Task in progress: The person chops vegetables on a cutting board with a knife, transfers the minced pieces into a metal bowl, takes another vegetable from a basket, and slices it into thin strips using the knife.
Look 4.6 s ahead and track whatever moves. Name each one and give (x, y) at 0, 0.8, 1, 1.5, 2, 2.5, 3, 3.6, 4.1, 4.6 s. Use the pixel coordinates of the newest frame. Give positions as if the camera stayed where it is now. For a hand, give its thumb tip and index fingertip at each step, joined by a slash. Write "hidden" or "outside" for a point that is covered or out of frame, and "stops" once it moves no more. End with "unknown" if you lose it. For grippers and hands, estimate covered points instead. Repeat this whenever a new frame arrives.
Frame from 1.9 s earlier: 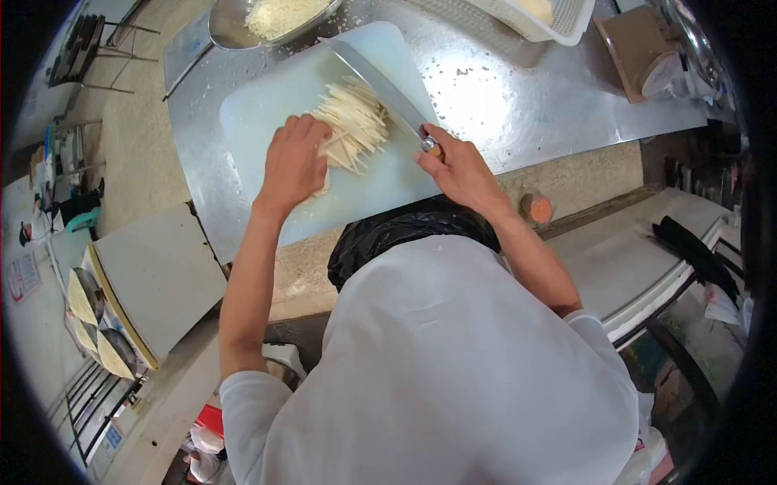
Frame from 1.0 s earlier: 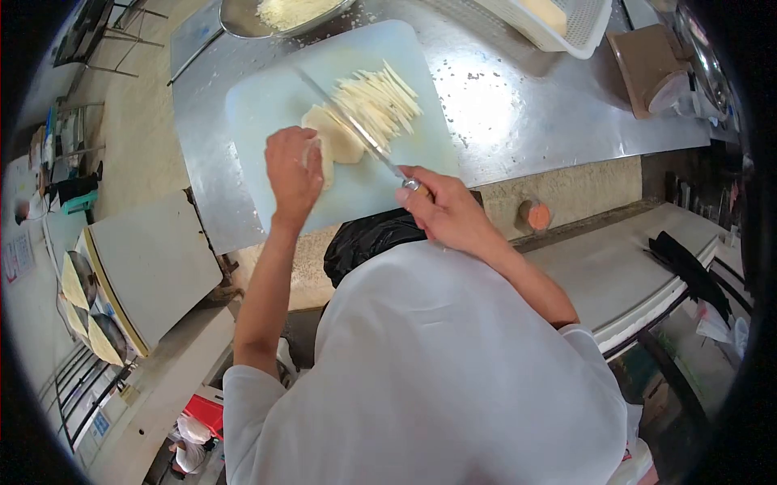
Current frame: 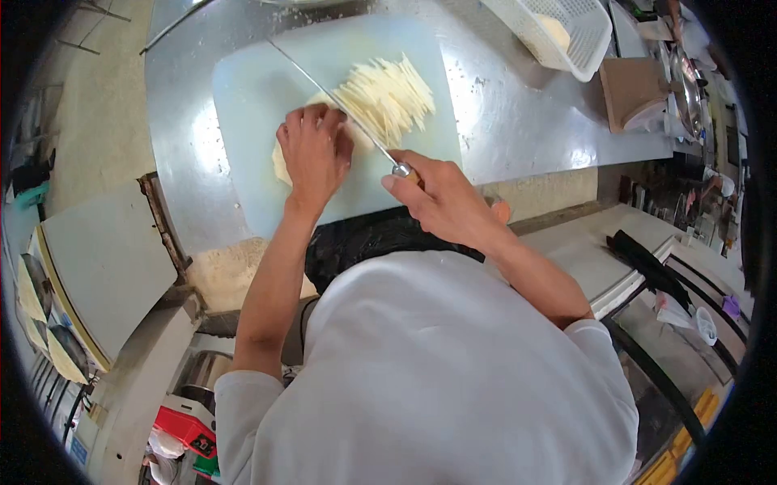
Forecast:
steel cleaver with wooden handle: (344, 110) (337, 110) (331, 107) (329, 112) (323, 113) (322, 111) (316, 116) (316, 115) (309, 115) (307, 118)
stack of pale vegetable slices: (318, 137) (319, 137) (317, 138) (314, 141) (315, 138) (315, 139) (310, 142) (309, 144) stops
left hand: (341, 136)/(338, 115) (331, 132)/(332, 116) (330, 133)/(327, 114) (331, 129)/(327, 117) (328, 143)/(330, 123) (328, 142)/(326, 124) (326, 141)/(321, 124) (319, 152)/(323, 134) (322, 151)/(321, 134) (320, 148)/(316, 133)
right hand: (387, 177)/(391, 167) (382, 168)/(385, 159) (374, 163)/(379, 160) (375, 172)/(379, 163) (372, 178)/(379, 169) (368, 171)/(377, 167) (363, 177)/(371, 168) (360, 175)/(369, 169) (355, 181)/(366, 176) (351, 178)/(357, 162)

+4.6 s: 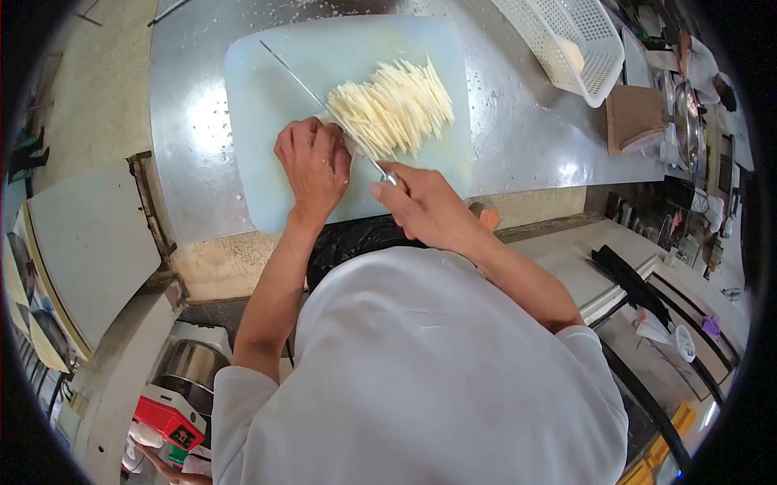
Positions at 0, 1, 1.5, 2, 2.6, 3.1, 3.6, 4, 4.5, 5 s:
steel cleaver with wooden handle: (331, 114) (321, 111) (321, 120) (315, 116) (314, 122) (317, 121) (388, 100) (365, 96) (363, 172) (349, 150)
stack of pale vegetable slices: (322, 143) (324, 148) (319, 150) (313, 151) (312, 156) (314, 159) (346, 162) (406, 196) (406, 196) (318, 162)
left hand: (338, 146)/(336, 130) (324, 160)/(328, 142) (325, 155)/(325, 136) (324, 158)/(322, 135) (325, 155)/(317, 134) (326, 151)/(318, 135) (351, 155)/(341, 139) (405, 147)/(392, 141) (411, 59)/(406, 45) (310, 174)/(306, 165)
right hand: (375, 182)/(376, 165) (361, 179)/(366, 160) (366, 197)/(370, 181) (356, 187)/(363, 172) (357, 191)/(366, 182) (357, 185)/(362, 192) (442, 199)/(445, 183) (419, 181)/(431, 141) (419, 227)/(419, 182) (389, 234)/(378, 214)

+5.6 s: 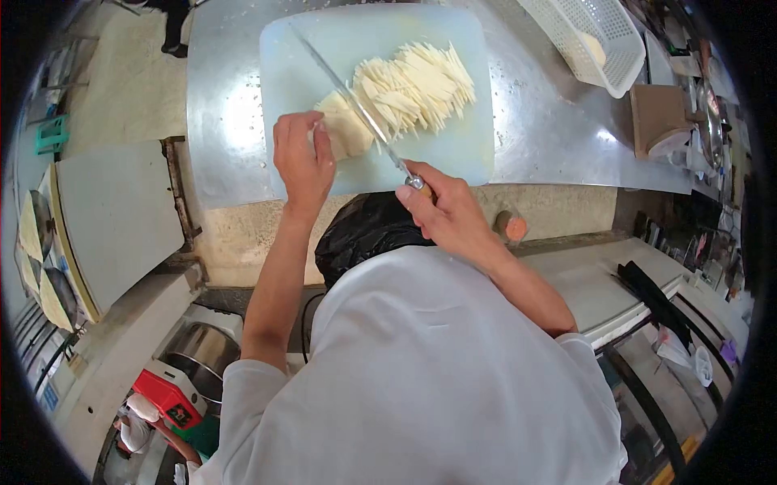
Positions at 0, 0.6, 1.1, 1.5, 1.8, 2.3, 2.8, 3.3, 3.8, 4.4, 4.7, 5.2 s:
steel cleaver with wooden handle: (358, 108) (333, 97) (330, 101) (326, 103) (326, 104) (330, 110) (326, 113) (325, 111) (326, 112) (320, 113) (317, 115) (312, 114)
stack of pale vegetable slices: (340, 126) (340, 126) (338, 127) (332, 128) (331, 129) (331, 131) (334, 133) (326, 134) (331, 133) (327, 134) (322, 136) (321, 136)
left hand: (325, 131)/(329, 112) (336, 139)/(341, 117) (332, 138)/(334, 120) (331, 138)/(332, 121) (330, 139)/(330, 120) (331, 137)/(333, 124) (329, 133)/(331, 124) (322, 166)/(314, 154) (324, 155)/(330, 131) (322, 153)/(329, 127) (319, 151)/(326, 129) (318, 151)/(318, 135)
right hand: (399, 191)/(401, 173) (374, 160)/(381, 147) (373, 169)/(381, 156) (369, 164)/(378, 150) (371, 166)/(379, 154) (370, 172)/(375, 158) (370, 178)/(374, 158) (365, 172)/(369, 150) (372, 180)/(382, 168) (364, 176)/(374, 166) (358, 176)/(370, 165) (352, 171)/(360, 155)

